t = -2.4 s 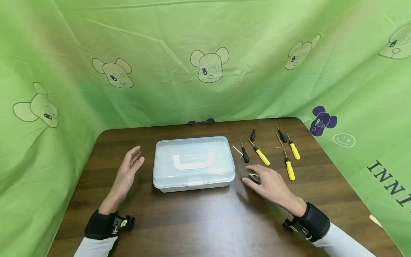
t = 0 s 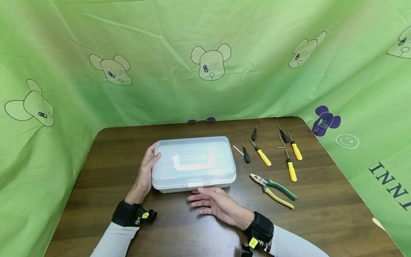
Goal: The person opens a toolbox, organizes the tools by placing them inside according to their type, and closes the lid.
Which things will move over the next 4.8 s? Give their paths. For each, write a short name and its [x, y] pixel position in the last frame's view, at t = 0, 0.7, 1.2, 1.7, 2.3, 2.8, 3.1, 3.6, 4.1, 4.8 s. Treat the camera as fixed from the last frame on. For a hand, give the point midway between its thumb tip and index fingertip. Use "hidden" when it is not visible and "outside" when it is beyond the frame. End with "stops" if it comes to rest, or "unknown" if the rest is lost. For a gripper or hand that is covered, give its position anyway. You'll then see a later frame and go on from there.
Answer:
right hand: [198, 193] [197, 190] [197, 189] [197, 189] [197, 190] [199, 189] [199, 189] [198, 193] [199, 197] [213, 201]

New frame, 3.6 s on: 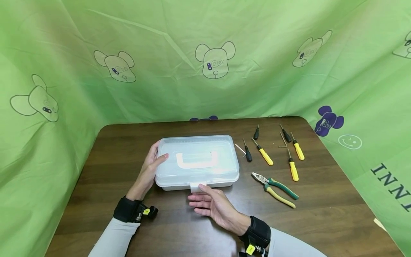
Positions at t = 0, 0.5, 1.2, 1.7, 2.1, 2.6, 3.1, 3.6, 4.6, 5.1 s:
left hand: [168, 148] [168, 147] [168, 147] [168, 147] [168, 147] [168, 147] [167, 148] [167, 148] [159, 144] [157, 144]
right hand: [200, 190] [201, 194] [214, 199] [232, 202] [236, 188] [231, 168] [225, 169] [222, 170] [222, 167] [222, 166]

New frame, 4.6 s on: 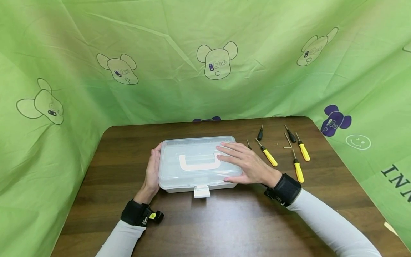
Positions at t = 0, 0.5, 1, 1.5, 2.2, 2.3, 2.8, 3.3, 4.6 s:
white plastic toolbox with clear lid: [200, 163] [201, 163] [200, 161] [200, 159] [201, 158] [200, 158] [201, 156] [200, 152] [201, 150]
right hand: [224, 169] [225, 168] [225, 158] [224, 148] [224, 135] [224, 132] [225, 122] [223, 112] [229, 103]

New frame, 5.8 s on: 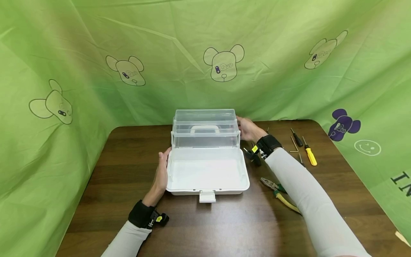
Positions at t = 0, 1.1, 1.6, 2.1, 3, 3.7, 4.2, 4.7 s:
right hand: [236, 118] [237, 125] [239, 128] [244, 132] [254, 151] [272, 172] [279, 181] [282, 191]

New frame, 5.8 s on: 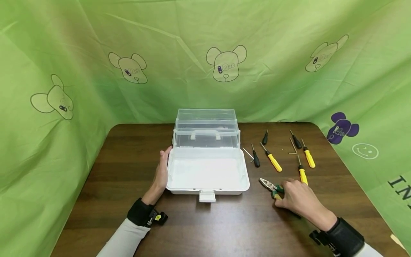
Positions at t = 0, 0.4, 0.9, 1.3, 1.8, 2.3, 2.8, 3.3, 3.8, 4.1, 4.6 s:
pliers with green and yellow handles: [278, 191] [278, 191] [280, 191] [281, 186] [278, 182] [270, 178] [256, 173] [239, 172] [224, 172] [218, 173] [213, 173]
right hand: [286, 201] [287, 201] [288, 199] [288, 193] [285, 186] [278, 183] [264, 177] [251, 178] [236, 177] [230, 179] [225, 178]

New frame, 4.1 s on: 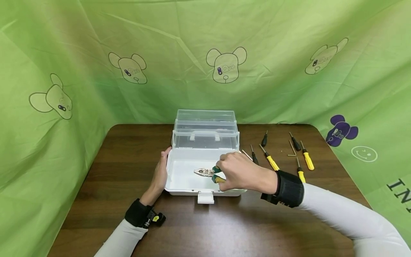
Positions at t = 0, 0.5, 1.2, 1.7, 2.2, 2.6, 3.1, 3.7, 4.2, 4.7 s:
pliers with green and yellow handles: [217, 174] [212, 174] [205, 175] [203, 177] [202, 181] [204, 182] stops
right hand: [229, 180] [224, 180] [216, 182] [213, 184] stops

